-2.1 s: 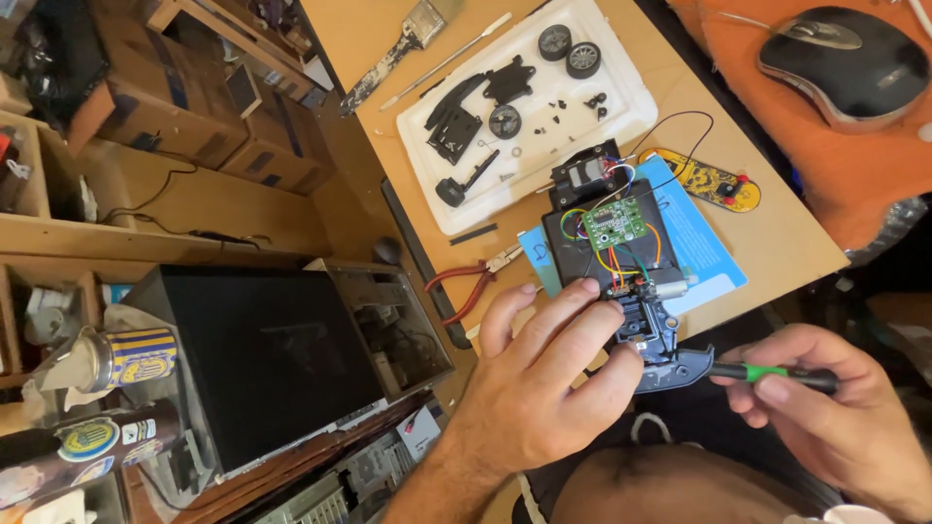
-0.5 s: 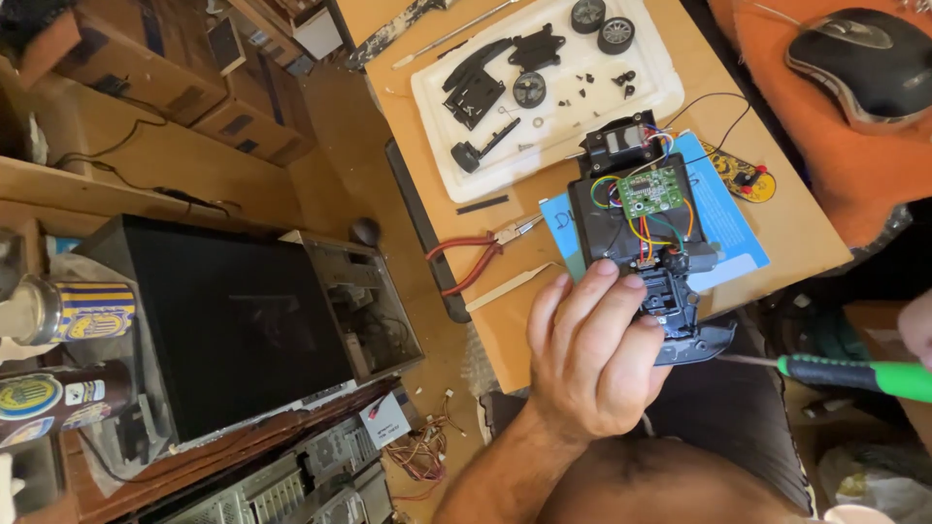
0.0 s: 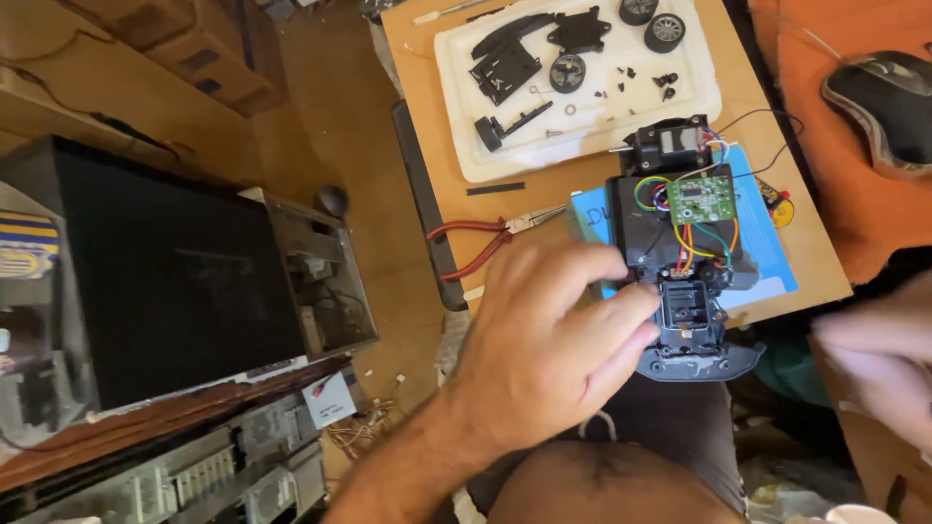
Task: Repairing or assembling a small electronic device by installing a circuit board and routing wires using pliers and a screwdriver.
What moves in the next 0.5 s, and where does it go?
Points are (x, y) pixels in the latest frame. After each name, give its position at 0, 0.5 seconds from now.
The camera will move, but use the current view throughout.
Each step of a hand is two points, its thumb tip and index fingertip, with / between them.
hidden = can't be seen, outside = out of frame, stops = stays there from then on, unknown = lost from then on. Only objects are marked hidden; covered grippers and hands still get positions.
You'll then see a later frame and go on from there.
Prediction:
left hand: (654, 325)/(648, 307) (644, 322)/(634, 320)
right hand: (816, 328)/(813, 366) (714, 332)/(732, 341)

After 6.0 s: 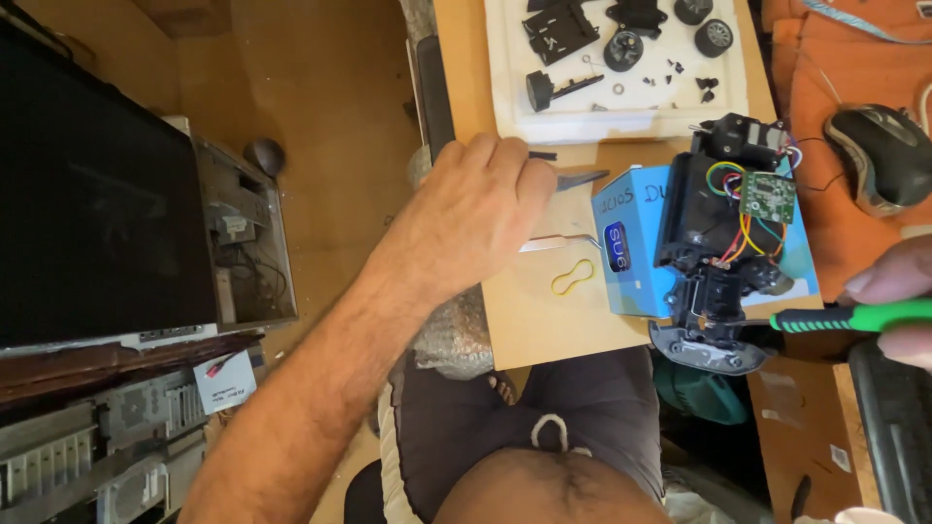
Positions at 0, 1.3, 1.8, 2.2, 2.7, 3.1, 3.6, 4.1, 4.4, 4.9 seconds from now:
black toy car chassis with circuit board: (724, 245) (724, 245) (724, 245) (724, 245) (729, 249) (734, 277) (723, 286) (722, 285) (725, 289) (727, 298)
green and black screwdriver: (842, 319) (823, 326) hidden hidden hidden hidden hidden hidden hidden hidden
red-handled needle-nose pliers: (562, 182) (625, 383) (648, 388) (647, 384) (650, 383) (664, 380) (669, 381) (667, 380) (675, 380) (679, 386)
left hand: (517, 189)/(518, 195) (643, 401)/(603, 415) (661, 406)/(621, 411) (657, 405)/(621, 405) (659, 402)/(632, 394) (670, 390)/(643, 391) (682, 394)/(647, 393) (679, 398)/(647, 392) (692, 403)/(653, 397) (695, 401)/(663, 397)
right hand: (872, 345)/(851, 288) (855, 348)/(826, 290) unknown

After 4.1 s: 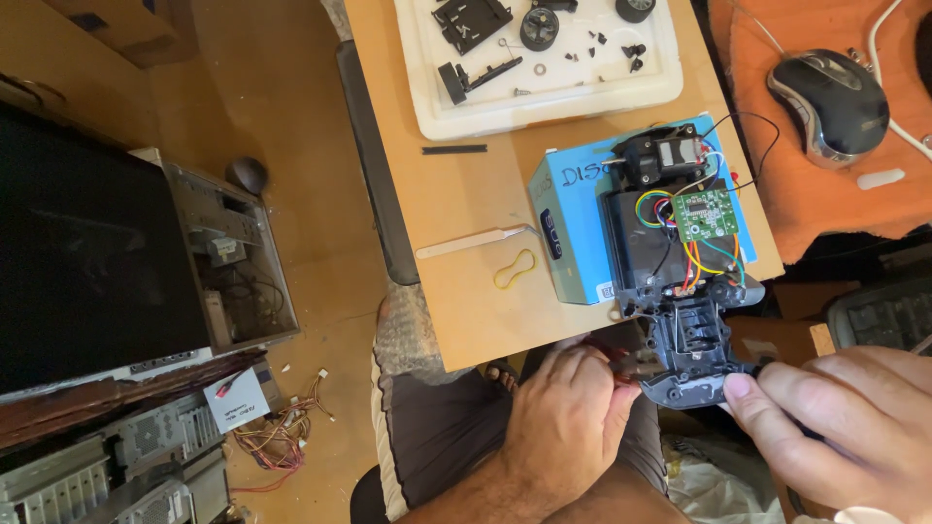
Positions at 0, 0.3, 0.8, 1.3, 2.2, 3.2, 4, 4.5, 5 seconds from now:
black toy car chassis with circuit board: (676, 262) (679, 266) (683, 274) (682, 273) (683, 284) (684, 293) (689, 299) stops
red-handled needle-nose pliers: (623, 367) (627, 367) (629, 373) (634, 371) (649, 382) (658, 387) (648, 385) (641, 384) (631, 385)
left hand: (635, 385)/(605, 381) (642, 391)/(609, 386) (643, 389)/(616, 386) (640, 384)/(616, 382) (652, 397)/(627, 392) (672, 395)/(640, 394) (660, 400)/(614, 402) (651, 393)/(611, 397) (641, 400)/(605, 397)
right hand: (750, 430)/(736, 386) (762, 458)/(740, 390) (761, 441)/(748, 396) outside/(730, 374) (774, 407)/(741, 380) (786, 412)/(746, 391) (782, 434)/(749, 397) (821, 475)/(768, 383) (752, 437)/(725, 384)

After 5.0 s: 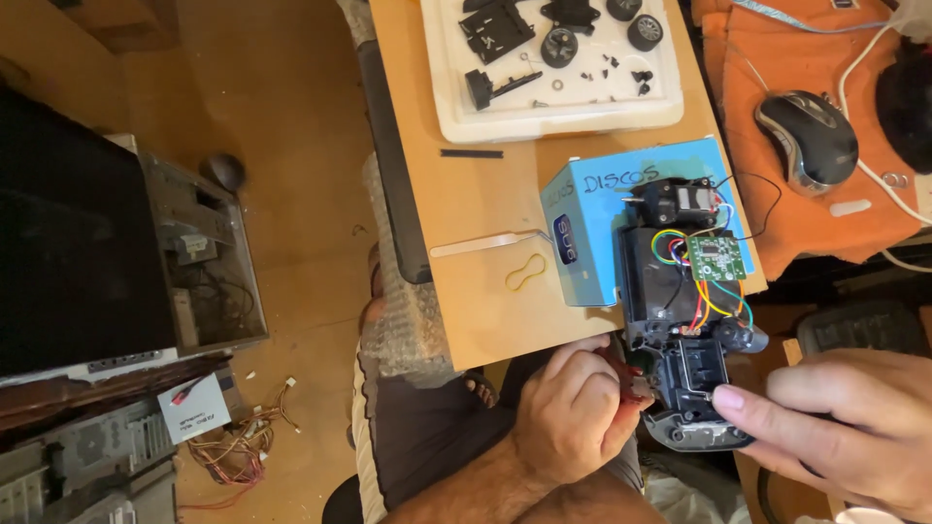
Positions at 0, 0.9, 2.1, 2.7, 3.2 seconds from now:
left hand: (644, 399)/(605, 398) (631, 385)/(599, 394) (627, 394)/(597, 406) (621, 399)/(595, 403) (628, 391)/(597, 405)
right hand: (742, 436)/(722, 384) (744, 432)/(714, 380) (765, 459)/(732, 393) (765, 455)/(724, 382) (758, 454)/(730, 396)

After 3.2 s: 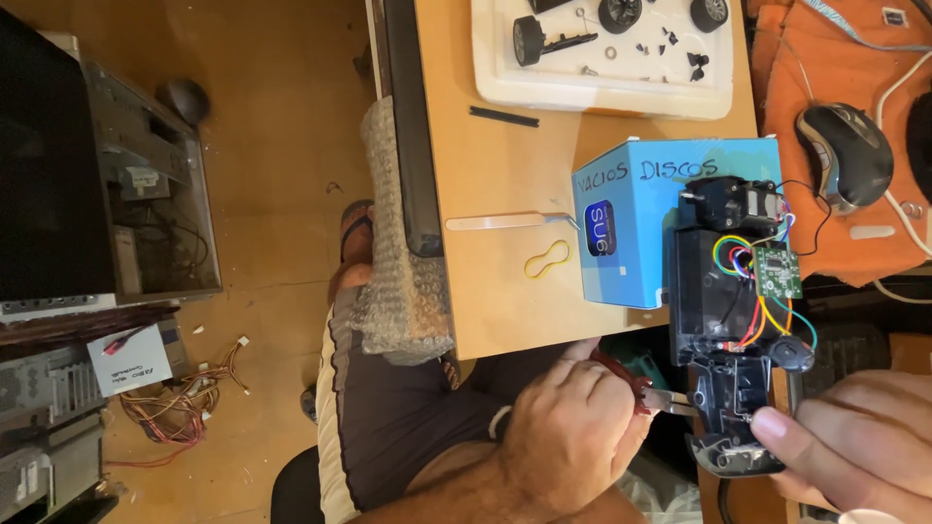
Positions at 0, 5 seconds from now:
red-handled needle-nose pliers: (644, 397) (628, 385)
left hand: (647, 399)/(610, 410) (625, 378)/(592, 397)
right hand: (771, 474)/(759, 416) (800, 522)/(802, 422)

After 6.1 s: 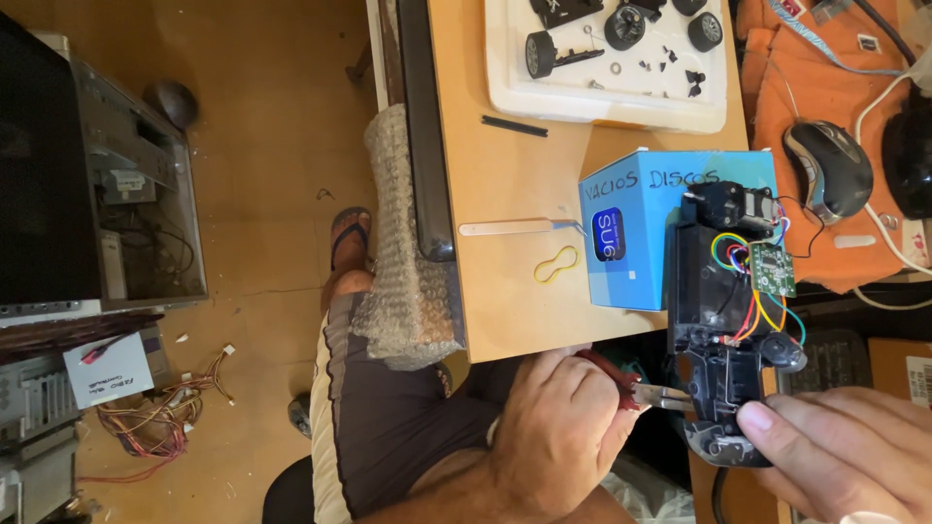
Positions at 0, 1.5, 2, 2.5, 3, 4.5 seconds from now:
black toy car chassis with circuit board: (728, 313) (730, 312) (730, 317) (722, 304) (701, 296) (747, 275)
red-handled needle-nose pliers: (633, 392) (625, 388) (629, 397) (622, 391) (539, 464) (747, 396)
left hand: (640, 405)/(607, 403) (638, 404)/(596, 407) (649, 415)/(587, 423) (640, 408)/(582, 425) (570, 450)/(488, 470) (751, 344)/(805, 321)
right hand: (748, 458)/(747, 405) (746, 462)/(741, 406) (761, 462)/(748, 412) (755, 446)/(741, 397) (732, 436)/(721, 390) (733, 402)/(721, 364)

